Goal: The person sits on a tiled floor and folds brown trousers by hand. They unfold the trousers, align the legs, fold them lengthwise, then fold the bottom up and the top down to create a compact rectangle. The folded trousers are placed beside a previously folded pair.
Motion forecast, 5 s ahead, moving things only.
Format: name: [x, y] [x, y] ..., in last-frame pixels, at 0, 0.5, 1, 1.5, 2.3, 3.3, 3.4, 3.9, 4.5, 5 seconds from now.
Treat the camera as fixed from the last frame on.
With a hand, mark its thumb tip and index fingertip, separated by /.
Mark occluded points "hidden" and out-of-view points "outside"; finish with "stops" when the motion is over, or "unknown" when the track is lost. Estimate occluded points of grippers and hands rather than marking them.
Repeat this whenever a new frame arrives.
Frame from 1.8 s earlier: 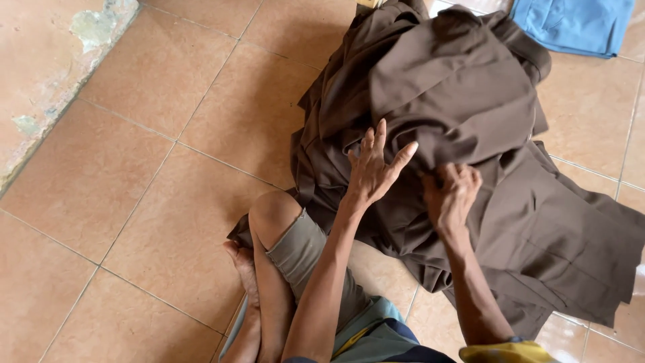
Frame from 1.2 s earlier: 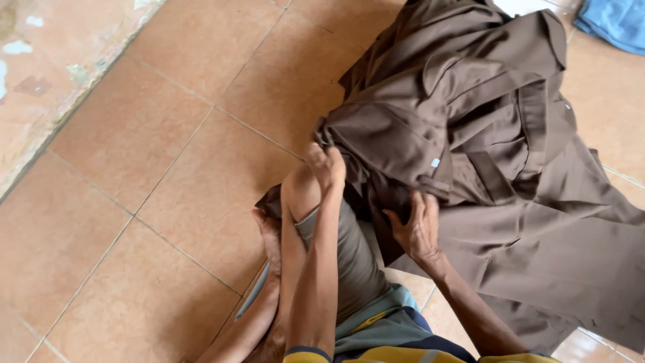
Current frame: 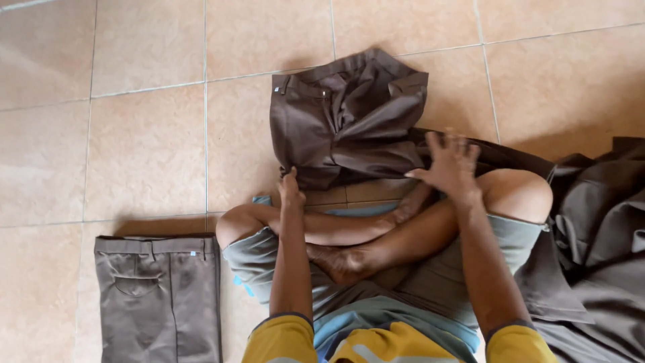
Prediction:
brown trousers: [351, 121] [348, 123] [300, 144] [329, 132] [311, 145] [339, 156] [340, 154] [325, 158] [326, 164] [331, 160]
left hand: [292, 167]/[290, 170] [311, 162]/[302, 159] [287, 161]/[241, 188] [315, 172]/[302, 150] [273, 146]/[279, 153] [344, 176]/[336, 157] [348, 159]/[324, 133] [264, 111]/[269, 121] [352, 134]/[350, 125] [382, 158]/[384, 145]
right hand: [407, 174]/[430, 134] [423, 145]/[427, 146] [298, 197]/[301, 169] [328, 190]/[342, 188] [338, 205]/[358, 203] [372, 136]/[374, 131] [375, 141]/[373, 134] [386, 163]/[395, 166] [382, 171]/[382, 166] [383, 156]/[386, 144]

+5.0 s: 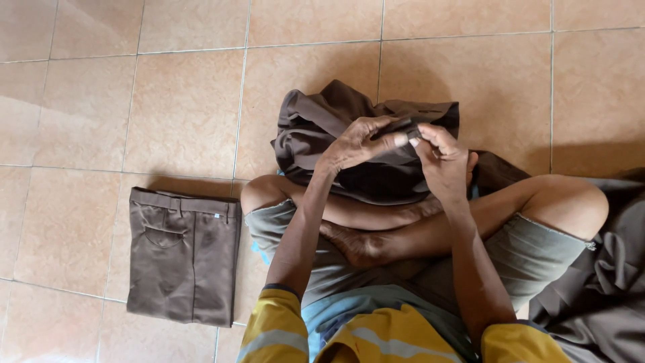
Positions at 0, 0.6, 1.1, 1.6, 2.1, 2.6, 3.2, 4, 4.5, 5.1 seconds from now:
brown trousers: [358, 136] [301, 127] [370, 103] [387, 106] [388, 97] [379, 102] [397, 110] [399, 109] [398, 102] [424, 99]
left hand: [412, 139]/[416, 127] [236, 121]/[239, 132] [235, 137]/[243, 146] [234, 140]/[230, 148] [227, 148]/[225, 161] [228, 146]/[226, 155] [228, 150]/[229, 154] [228, 153]/[229, 159] [233, 152]/[233, 161] [410, 143]/[414, 119]
right hand: [413, 139]/[418, 126] [365, 188]/[363, 161] [475, 114]/[508, 91] [440, 142]/[444, 127] [440, 124]/[459, 100] [409, 146]/[402, 139] [480, 146]/[483, 143] [429, 172]/[416, 154] [438, 142]/[436, 143] [432, 129]/[430, 134]

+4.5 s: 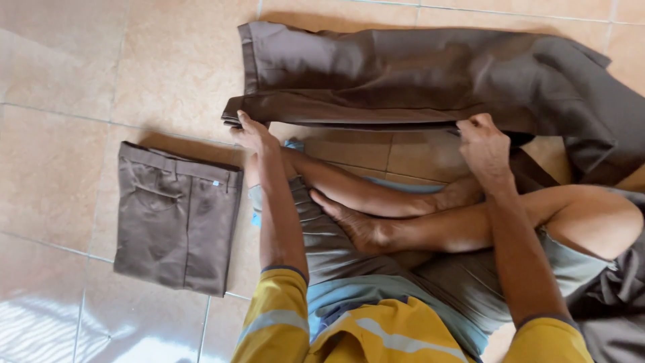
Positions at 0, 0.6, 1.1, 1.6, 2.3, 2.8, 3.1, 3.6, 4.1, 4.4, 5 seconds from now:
brown trousers: [428, 81] [462, 81] [391, 73] [391, 50] [384, 82] [354, 83] [356, 84] [359, 88] [356, 84] [359, 85] [332, 81]
left hand: [238, 114]/[237, 124] [435, 128]/[446, 103] [298, 56]/[306, 35] [274, 16]/[279, 7] [350, 113]/[353, 89] [323, 124]/[316, 100] [325, 114]/[315, 92] [314, 116]/[306, 91] [307, 111]/[292, 90] [320, 115]/[313, 93] [343, 123]/[339, 110]
right hand: [464, 130]/[461, 131] [466, 117]/[462, 122] [482, 108]/[476, 101] [561, 47]/[554, 45] [446, 142]/[458, 128] [477, 121]/[490, 124] [485, 119]/[492, 117] [494, 118]/[505, 127] [501, 109]/[505, 120] [506, 112]/[513, 116] [434, 94]/[437, 94]

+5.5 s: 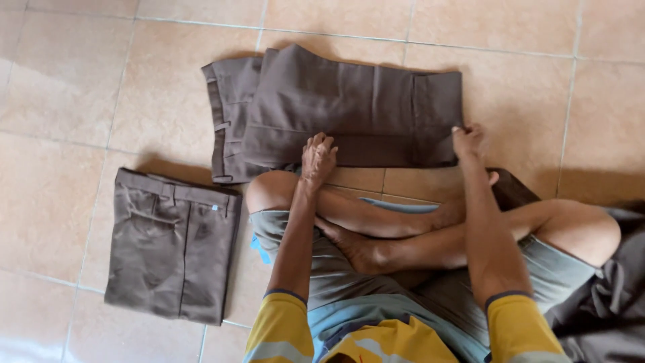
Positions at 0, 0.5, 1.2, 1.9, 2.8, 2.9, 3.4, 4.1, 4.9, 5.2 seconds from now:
brown trousers: [335, 113] [373, 115] [335, 111] [368, 118] [363, 115] [364, 114] [370, 113] [364, 108] [346, 117] [332, 116]
left hand: [338, 150]/[333, 141] [343, 153]/[339, 141] [344, 156]/[339, 139] [344, 155]/[331, 129] [374, 136]/[367, 133] [362, 138]/[354, 135] [371, 135]/[367, 134] [369, 138]/[357, 130] [351, 114]/[357, 114] [320, 134]/[314, 135]
right hand: [456, 127]/[464, 129] [484, 140]/[506, 133] [442, 115]/[441, 113] [518, 128]/[539, 144] [508, 126]/[510, 132] [496, 126]/[501, 131] [496, 130]/[505, 137] [495, 124]/[510, 129] [403, 90]/[418, 84] [405, 133]/[421, 129]

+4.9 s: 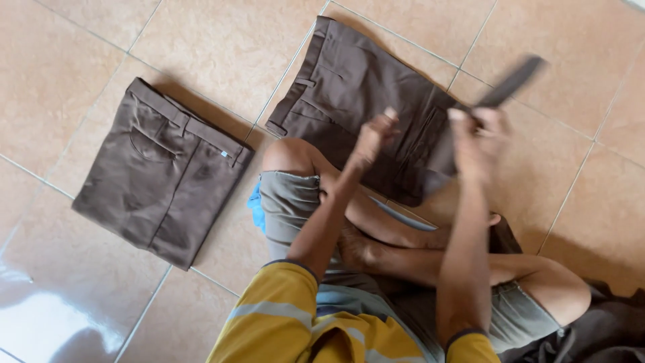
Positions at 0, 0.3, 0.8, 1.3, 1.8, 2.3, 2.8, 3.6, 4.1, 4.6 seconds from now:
brown trousers: [388, 116] [370, 110] [397, 126] [387, 119] [398, 127] [394, 124] [395, 126] [407, 91] [417, 124] [416, 121]
left hand: [391, 115]/[395, 118] [351, 123]/[343, 122] [392, 144]/[390, 138] [321, 110]/[315, 109] [331, 127]/[321, 118] [332, 124]/[311, 118] [350, 120]/[337, 107] [414, 196]/[416, 165] [368, 191]/[360, 176] [343, 137]/[337, 131]
right hand: [458, 111]/[473, 111] [434, 152]/[448, 154] [461, 168]/[468, 184] [436, 158]/[436, 165] [433, 153]/[473, 141] [407, 156]/[433, 141] [394, 120]/[400, 132] [423, 79]/[427, 56] [463, 172]/[478, 174] [446, 182]/[451, 184]

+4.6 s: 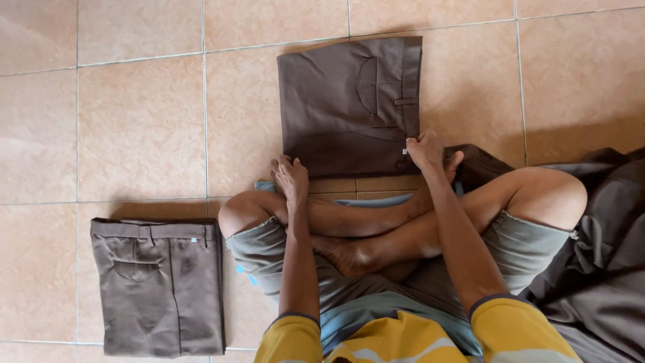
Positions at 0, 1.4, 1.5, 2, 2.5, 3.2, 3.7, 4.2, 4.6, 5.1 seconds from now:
brown trousers: [351, 107] [368, 109] [369, 108] [371, 108] [368, 112] [362, 120] [358, 112] [365, 108] [366, 113] [364, 114]
left hand: [296, 161]/[288, 159] [339, 168]/[333, 171] [315, 154]/[305, 161] [310, 160]/[307, 164] [314, 165]/[302, 166] [310, 150]/[280, 142] [391, 173]/[369, 143] [366, 148]/[350, 122] [375, 168]/[350, 134] [343, 139]/[315, 120]
right hand: [413, 142]/[419, 140] [443, 106]/[474, 87] [439, 128]/[444, 119] [425, 152]/[432, 160] [428, 170]/[435, 171] [407, 140]/[420, 150] [414, 102]/[425, 67] [419, 115]/[436, 119] [431, 124]/[452, 105] [385, 139]/[406, 111]

